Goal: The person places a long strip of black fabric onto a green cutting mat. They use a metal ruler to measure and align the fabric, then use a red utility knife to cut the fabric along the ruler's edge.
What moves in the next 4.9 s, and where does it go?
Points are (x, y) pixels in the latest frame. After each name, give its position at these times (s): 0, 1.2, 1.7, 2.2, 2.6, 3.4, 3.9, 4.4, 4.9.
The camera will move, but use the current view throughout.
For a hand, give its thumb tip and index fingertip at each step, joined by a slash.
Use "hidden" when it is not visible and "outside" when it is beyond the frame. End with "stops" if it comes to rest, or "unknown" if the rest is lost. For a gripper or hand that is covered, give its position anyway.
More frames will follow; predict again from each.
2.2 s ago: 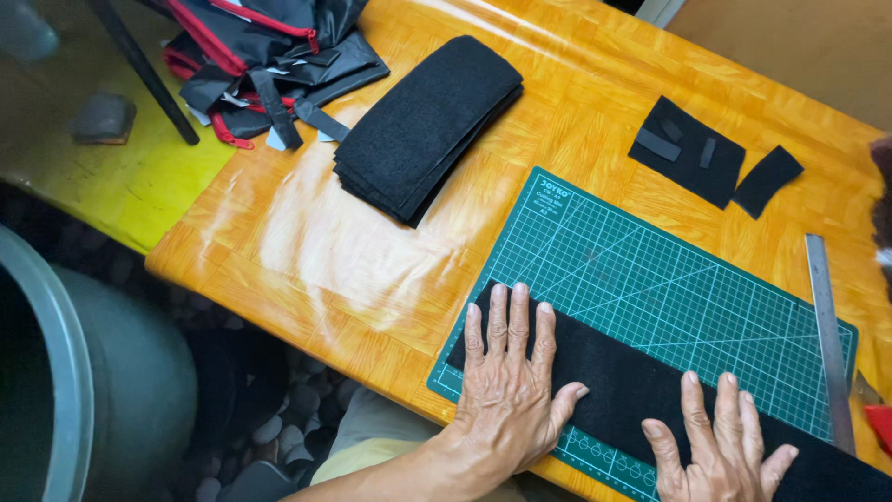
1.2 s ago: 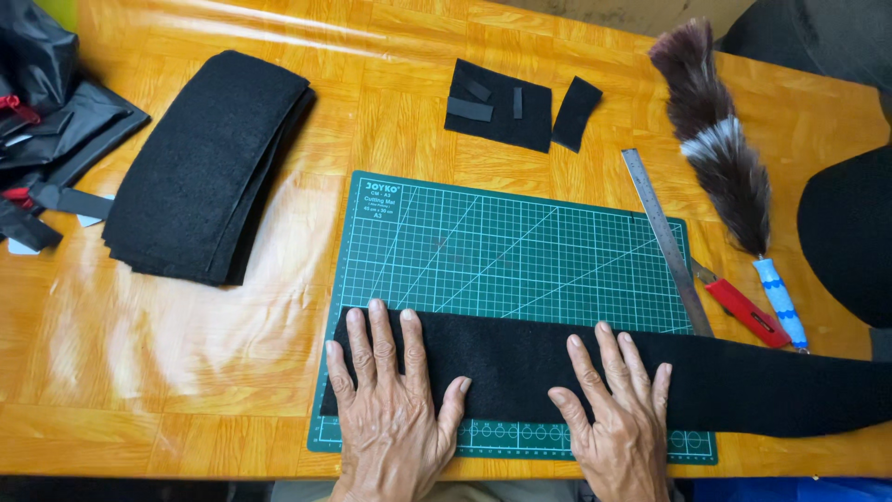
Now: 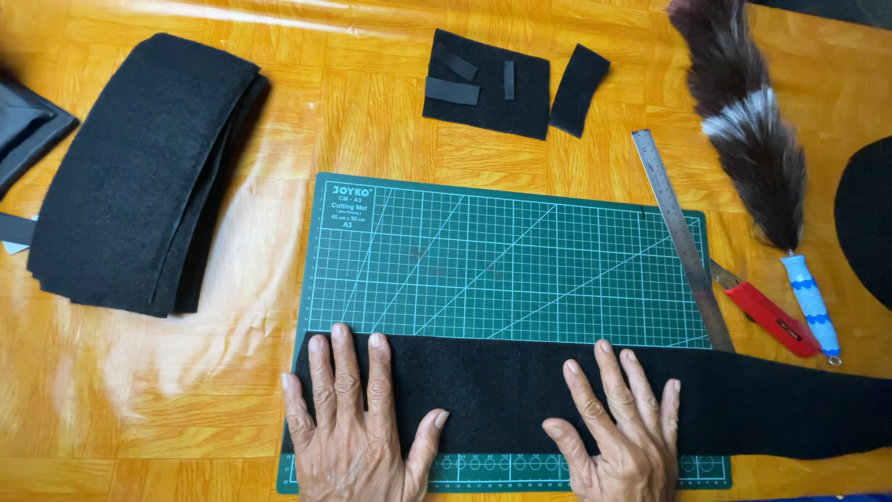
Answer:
long black fabric strip: (613, 399) (569, 380) (557, 397) (616, 401) (620, 392) (582, 410) (580, 432) (570, 431) (579, 423)
left hand: (447, 413)/(375, 336) (447, 419)/(368, 342) (442, 421)/(366, 345) (449, 413)/(379, 339) (448, 415)/(380, 338) (434, 412)/(374, 344) (336, 422)/(349, 380) (288, 442)/(301, 403) (297, 442)/(298, 391)
right hand: (547, 420)/(566, 365) (565, 384)/(590, 331) (549, 398)/(574, 340) (541, 412)/(571, 351) (545, 411)/(573, 351) (555, 396)/(586, 349) (508, 406)/(600, 349) (511, 410)/(590, 349) (516, 414)/(579, 339)

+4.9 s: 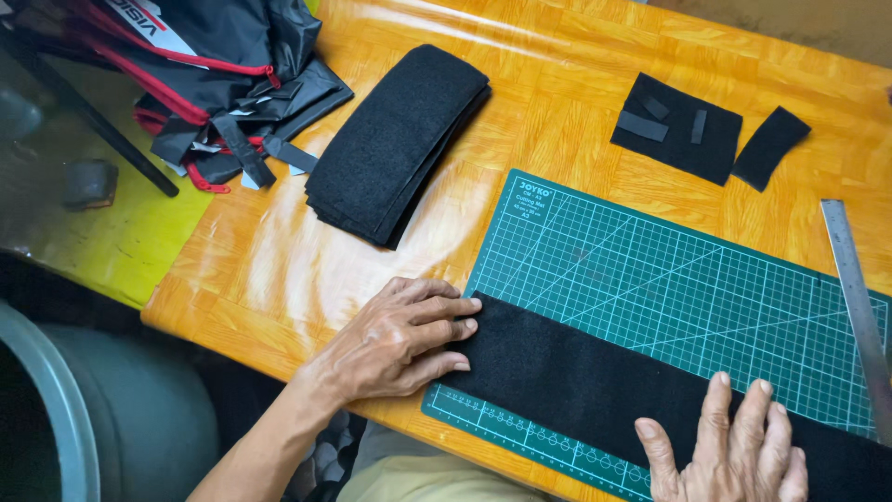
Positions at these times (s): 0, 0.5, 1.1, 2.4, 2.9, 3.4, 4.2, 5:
long black fabric strip: (725, 438) (704, 432) (788, 458) (771, 438) (712, 378) (711, 391) (739, 423) (672, 366)
left hand: (467, 366)/(473, 328) (458, 355)/(469, 319) (479, 362)/(489, 331) (534, 359)/(505, 301) (535, 351)/(512, 309) (531, 353)/(526, 316) (516, 369)/(517, 321) (518, 361)/(498, 318)
right hand: (640, 424)/(723, 374) (642, 429)/(698, 373) (679, 450)/(729, 393) (682, 453)/(731, 409) unknown

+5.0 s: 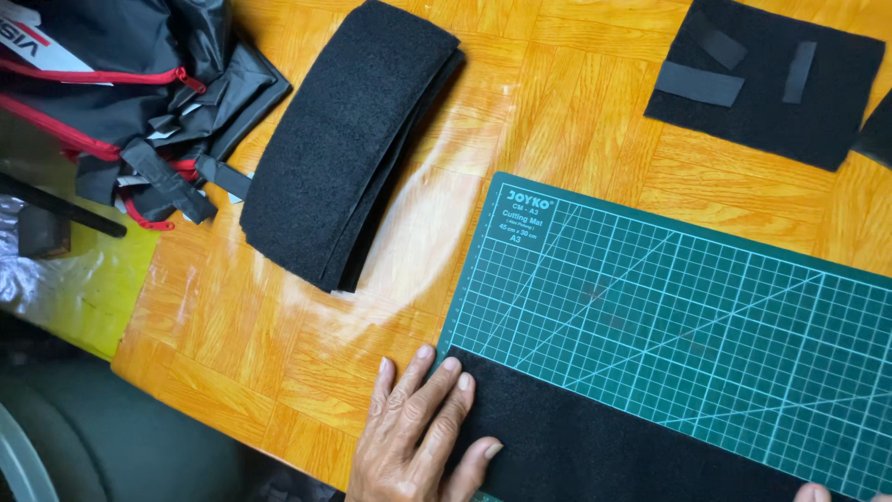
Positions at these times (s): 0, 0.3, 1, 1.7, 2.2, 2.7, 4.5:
long black fabric strip: (711, 477) outside outside outside outside outside outside
left hand: (497, 441)/(470, 384) (487, 430)/(466, 388) (460, 431)/(441, 385) (471, 422)/(452, 382) (487, 437)/(477, 397) (488, 449)/(482, 406) (492, 441)/(473, 395)

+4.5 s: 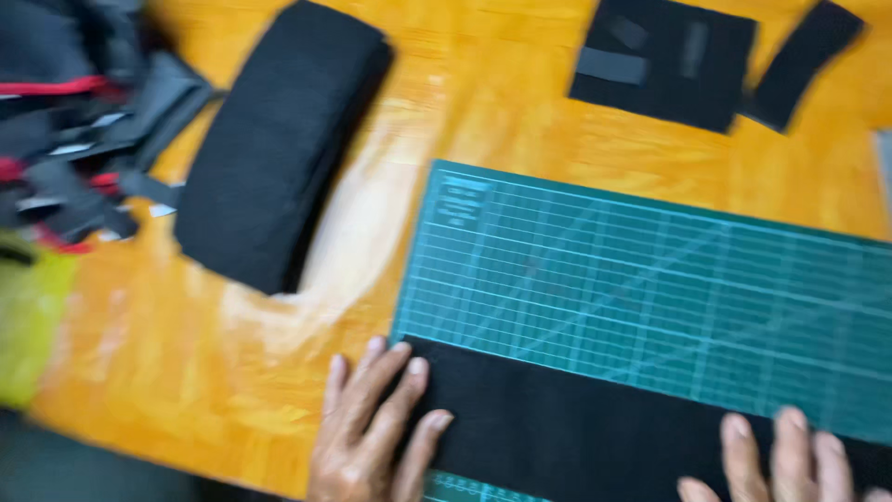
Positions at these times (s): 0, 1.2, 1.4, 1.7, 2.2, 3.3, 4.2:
long black fabric strip: (718, 460) (743, 467) (750, 467) (751, 469) (714, 460) outside outside
left hand: (443, 413)/(418, 370) (409, 416)/(391, 371) (423, 406)/(405, 370) (433, 407)/(413, 366) (434, 414)/(413, 369) (376, 454)/(396, 400) (390, 500)/(409, 402)

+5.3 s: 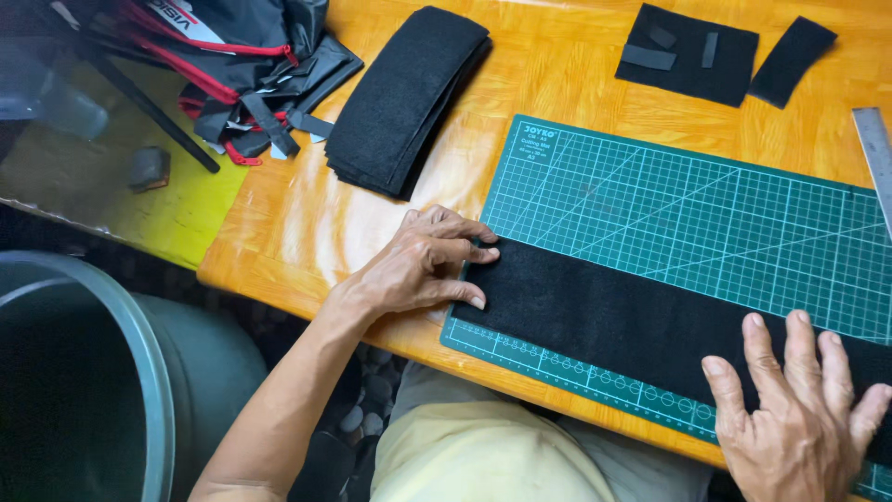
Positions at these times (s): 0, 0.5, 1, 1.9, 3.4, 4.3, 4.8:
long black fabric strip: (753, 363) (799, 382) stops
metal ruler: (879, 167) (879, 167) (879, 167) (879, 167) (879, 167) outside outside
left hand: (482, 305)/(494, 261) (488, 311)/(511, 264) (493, 311)/(512, 267) (491, 310)/(510, 262) (722, 358)/(737, 331) (726, 377)/(730, 343) (725, 377)/(730, 342)
right hand: (711, 364)/(750, 326) (724, 369)/(766, 324) (725, 370)/(767, 324) (725, 370)/(767, 322) (730, 367)/(779, 320) outside outside

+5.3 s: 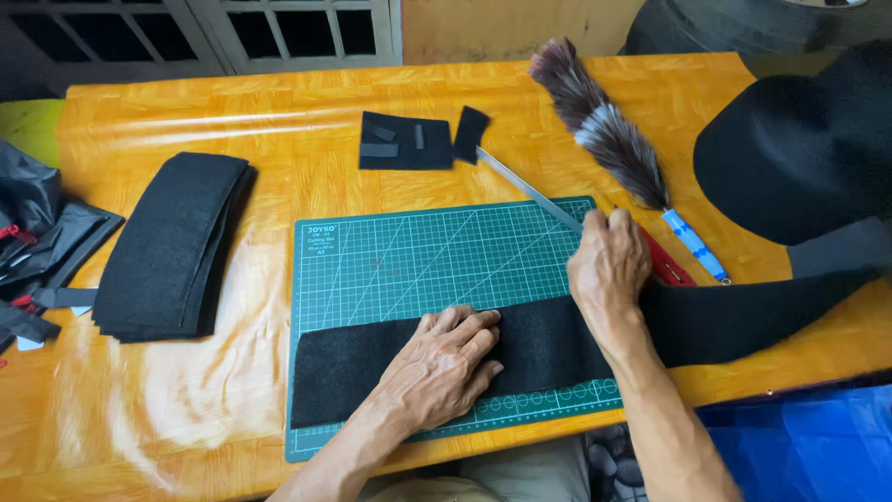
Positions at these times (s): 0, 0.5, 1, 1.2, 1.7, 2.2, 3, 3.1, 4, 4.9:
metal ruler: (557, 212) (511, 278) (498, 337) (500, 355) (499, 347) (502, 342) (503, 339) (503, 339) (499, 349) (494, 349)
small narrow black fabric scrap: (470, 134) (448, 150) stops
left hand: (501, 364)/(497, 335) (500, 360)/(497, 332) (500, 352)/(499, 308) (504, 358)/(493, 325) (508, 360)/(496, 321) stops
right hand: (602, 233)/(596, 232) (547, 337)/(547, 315) (518, 390)/(511, 347) (516, 350)/(520, 316) (516, 337)/(522, 290) (514, 336)/(524, 290) (514, 336)/(526, 289) (514, 337)/(526, 289) (554, 419)/(552, 415) (512, 484)/(499, 465)

